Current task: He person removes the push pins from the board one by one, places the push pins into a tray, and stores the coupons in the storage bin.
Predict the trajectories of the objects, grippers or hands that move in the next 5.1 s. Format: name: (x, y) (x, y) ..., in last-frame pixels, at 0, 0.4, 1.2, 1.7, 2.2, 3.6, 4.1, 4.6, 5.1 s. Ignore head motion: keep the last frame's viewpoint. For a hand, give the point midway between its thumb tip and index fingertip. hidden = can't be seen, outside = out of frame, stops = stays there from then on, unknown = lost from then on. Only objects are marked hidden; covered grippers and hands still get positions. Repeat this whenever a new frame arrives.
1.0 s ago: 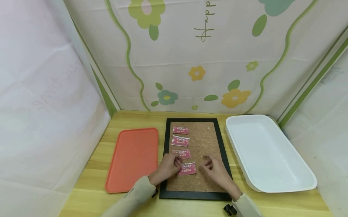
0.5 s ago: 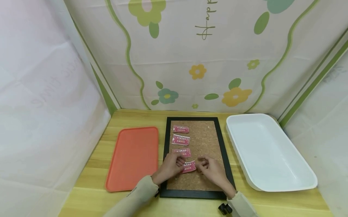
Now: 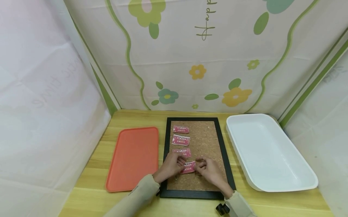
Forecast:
pink coupon: (188, 168) (187, 168) (188, 169) (188, 169) (188, 169) (189, 168) (192, 163) (197, 158) (207, 152)
small push pin: (186, 162) (186, 161) (186, 162) hidden hidden (188, 162) (185, 159) (176, 155) (166, 151)
left hand: (187, 166) (186, 166) (186, 166) (185, 166) (185, 166) (188, 164) (185, 162) (175, 155) (165, 154)
right hand: (195, 165) (195, 165) (195, 166) (195, 166) (195, 167) (198, 165) (202, 161) (207, 156) (217, 151)

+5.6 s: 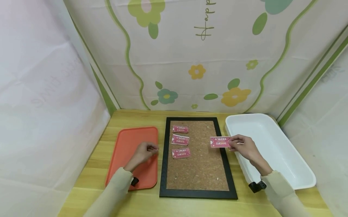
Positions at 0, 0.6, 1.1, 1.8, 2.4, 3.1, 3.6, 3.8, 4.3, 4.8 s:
pink coupon: (220, 142) (236, 133) (243, 133) (241, 136) stops
small push pin: (158, 149) (150, 147) (146, 147) (142, 145) (142, 146) hidden hidden hidden hidden (142, 145)
left hand: (157, 151) (148, 149) (145, 148) (141, 147) (141, 148) (141, 146) (146, 143) (150, 143) (160, 143) (170, 146)
right hand: (231, 142) (246, 135) (252, 135) (252, 140) (253, 139) (251, 134) (241, 131) (236, 131) (222, 134) (211, 141)

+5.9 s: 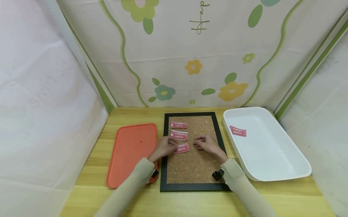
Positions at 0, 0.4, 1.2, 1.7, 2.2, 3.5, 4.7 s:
right hand: (195, 141) (192, 142) (189, 146) (189, 146) stops

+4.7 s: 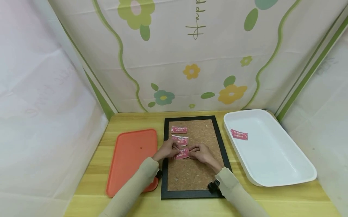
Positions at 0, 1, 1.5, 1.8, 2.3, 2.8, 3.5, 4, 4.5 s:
pink coupon: (182, 154) (183, 152) (186, 149) (191, 146) (205, 137) (220, 134) (233, 130) (242, 130) (243, 136)
small push pin: (181, 149) (180, 149) (177, 147) (176, 147) (174, 146) (170, 145) (165, 145) (158, 146) (151, 148)
left hand: (180, 152) (180, 150) (178, 149) (176, 149) (174, 148) (169, 146) (164, 147) (157, 148) (150, 149)
right hand: (188, 153) (191, 151) (194, 147) (199, 144) (216, 135) (231, 132) (245, 130) (253, 131) (254, 137)

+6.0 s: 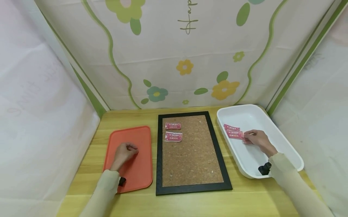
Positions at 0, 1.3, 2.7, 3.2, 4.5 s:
left hand: (136, 151) (149, 143) (170, 134) (173, 133) (173, 135)
right hand: (247, 136) (224, 126) (194, 136) (189, 137) (182, 139)

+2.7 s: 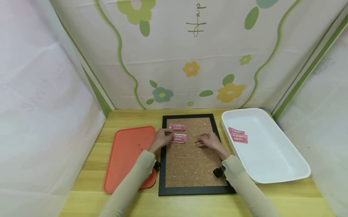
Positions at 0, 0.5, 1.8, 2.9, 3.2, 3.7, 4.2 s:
right hand: (198, 138) (193, 139) (186, 140) stops

